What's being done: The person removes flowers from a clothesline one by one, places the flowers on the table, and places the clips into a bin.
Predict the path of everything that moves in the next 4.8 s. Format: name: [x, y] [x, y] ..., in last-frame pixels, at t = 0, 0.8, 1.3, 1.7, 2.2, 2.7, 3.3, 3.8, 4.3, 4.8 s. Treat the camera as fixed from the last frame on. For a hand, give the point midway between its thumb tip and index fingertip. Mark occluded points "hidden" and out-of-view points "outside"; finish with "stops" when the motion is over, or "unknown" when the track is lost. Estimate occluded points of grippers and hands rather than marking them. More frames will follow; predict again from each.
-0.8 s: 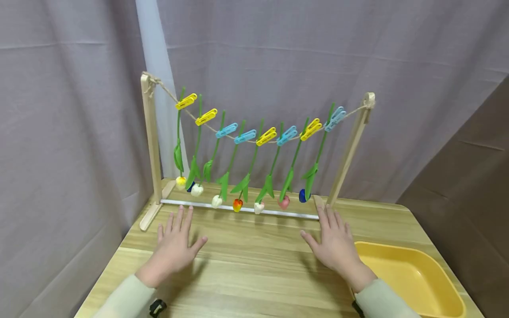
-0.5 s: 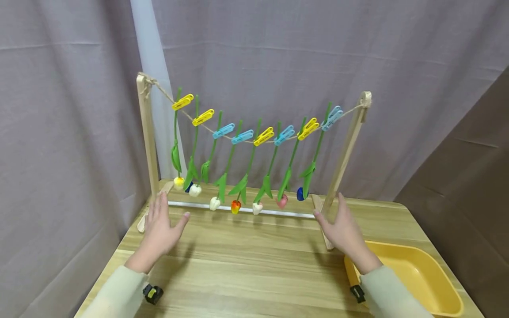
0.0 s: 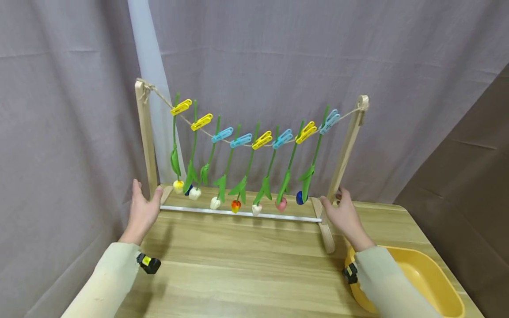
wooden clothesline rack: [245, 214] [245, 213] [244, 210] [246, 210] [246, 206] [247, 207] [246, 202] stops
left hand: [156, 181] [164, 175] stops

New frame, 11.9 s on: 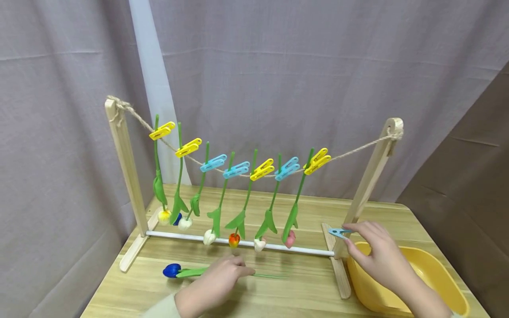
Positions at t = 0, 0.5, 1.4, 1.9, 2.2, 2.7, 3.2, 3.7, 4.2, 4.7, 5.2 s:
blue tulip: [199, 272] [183, 279] [178, 280] [179, 280] [179, 280] [174, 274] stops
blue clothespin: [340, 232] [360, 241] [365, 269] [366, 273] stops
left hand: [254, 271] [241, 280] [235, 286] [233, 287] [234, 287] [243, 286] [263, 266] [286, 236] [309, 211] [312, 192] [313, 191]
right hand: [352, 234] [375, 243] [374, 271] [377, 274] [377, 275] [373, 261] [361, 242] [349, 210] [339, 176] [329, 154] [328, 156]

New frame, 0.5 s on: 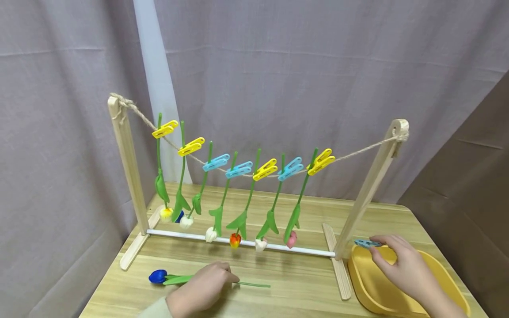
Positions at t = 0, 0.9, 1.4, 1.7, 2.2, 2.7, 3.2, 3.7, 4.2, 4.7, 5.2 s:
blue tulip: [185, 279] [180, 279] [180, 279] [181, 279] [175, 274] stops
blue clothespin: [367, 244] [369, 271] [369, 275] stops
left hand: [242, 280] [236, 286] [234, 287] [234, 287] [244, 286] [264, 267] [288, 237] [312, 211] [315, 193] stops
right hand: [377, 245] [375, 272] [378, 275] [378, 277] [375, 263] [363, 244] [352, 211] [344, 177] [333, 155] [333, 156] [333, 165]

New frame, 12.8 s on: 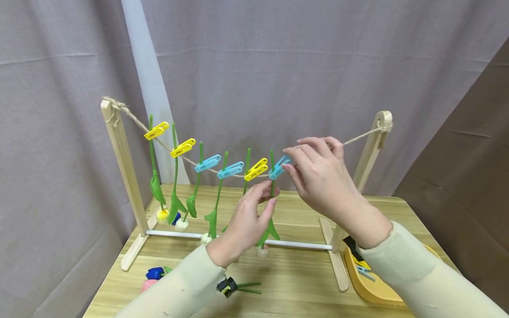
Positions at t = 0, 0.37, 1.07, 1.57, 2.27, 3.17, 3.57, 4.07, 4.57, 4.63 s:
pale pinkish-white tulip: [270, 223] [267, 225] [266, 223] [262, 232] [241, 218] [206, 247] [190, 261] [181, 274] stops
blue clothespin: [279, 168] [280, 170] [279, 173] [281, 166] [295, 181] [317, 211] [333, 224] [348, 235] [354, 246] [354, 247]
left hand: [284, 191] [282, 191] [282, 192] [280, 197] [266, 204] [253, 238] [243, 255] [238, 272] [236, 278] [236, 278]
right hand: [293, 159] [293, 163] [292, 168] [297, 166] [306, 181] [330, 210] [344, 226] [356, 236] [362, 246] [362, 246]

